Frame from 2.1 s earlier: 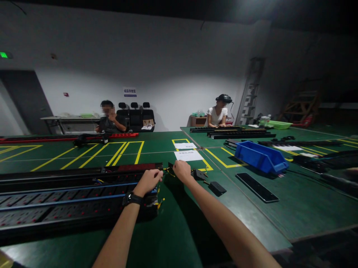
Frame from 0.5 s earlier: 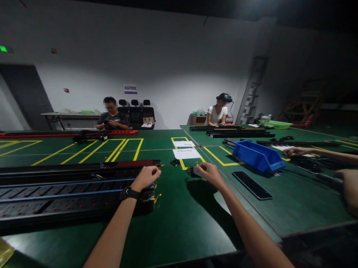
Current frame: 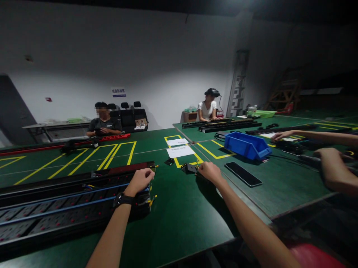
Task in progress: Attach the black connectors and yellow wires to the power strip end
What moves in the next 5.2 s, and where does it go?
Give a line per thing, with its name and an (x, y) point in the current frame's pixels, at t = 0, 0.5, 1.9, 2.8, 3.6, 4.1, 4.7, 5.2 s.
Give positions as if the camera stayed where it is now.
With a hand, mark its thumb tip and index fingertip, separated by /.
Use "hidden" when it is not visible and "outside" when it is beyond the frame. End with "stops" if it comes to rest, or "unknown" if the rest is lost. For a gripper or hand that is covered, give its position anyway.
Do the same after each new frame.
right hand: (201, 169)/(202, 173) (200, 169)/(201, 173) (202, 169)/(202, 171) (197, 170)/(200, 175) (195, 173)/(197, 175) (197, 174)/(196, 174) (194, 176)/(193, 176) (191, 171)/(189, 169)

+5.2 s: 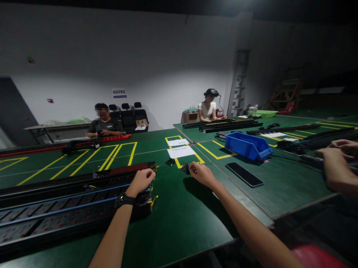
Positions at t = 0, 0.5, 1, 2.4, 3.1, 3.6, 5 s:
right hand: (191, 171)/(190, 170) (190, 176)/(189, 174) (189, 177)/(190, 175) (189, 178)/(190, 178) stops

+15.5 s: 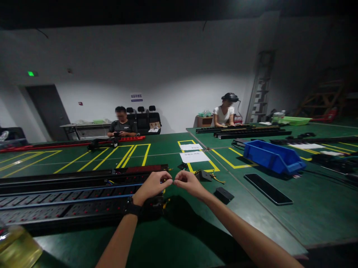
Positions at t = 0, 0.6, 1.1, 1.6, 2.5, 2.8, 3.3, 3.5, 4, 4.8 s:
left hand: (172, 180)/(173, 182) (167, 187)/(168, 189) (162, 191)/(164, 193) (164, 197)/(163, 198) (164, 199)/(162, 205) (165, 200)/(165, 203) (169, 199)/(168, 202) (169, 199)/(167, 202) (171, 199)/(167, 201) (171, 199)/(163, 204)
right hand: (173, 183)/(176, 183) (171, 185)/(173, 186) (173, 182)/(175, 187) (172, 183)/(175, 189) (171, 202)/(169, 202) (171, 201)/(169, 201) (170, 200)/(169, 200) (170, 198)/(170, 199) (191, 179)/(192, 182) (193, 177)/(194, 177)

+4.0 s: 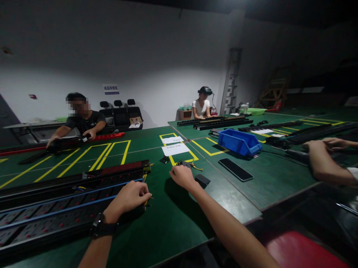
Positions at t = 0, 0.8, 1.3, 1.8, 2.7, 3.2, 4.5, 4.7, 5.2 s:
black plastic connector cap: (186, 165) (176, 167) (171, 168) (167, 170) (163, 172) (163, 171) (159, 174) stops
right hand: (172, 172)/(173, 175) (173, 169)/(175, 169) (169, 171)/(168, 168) (166, 175)/(166, 170) (166, 175)/(168, 174) (165, 176)/(169, 173) (165, 173)/(167, 174) stops

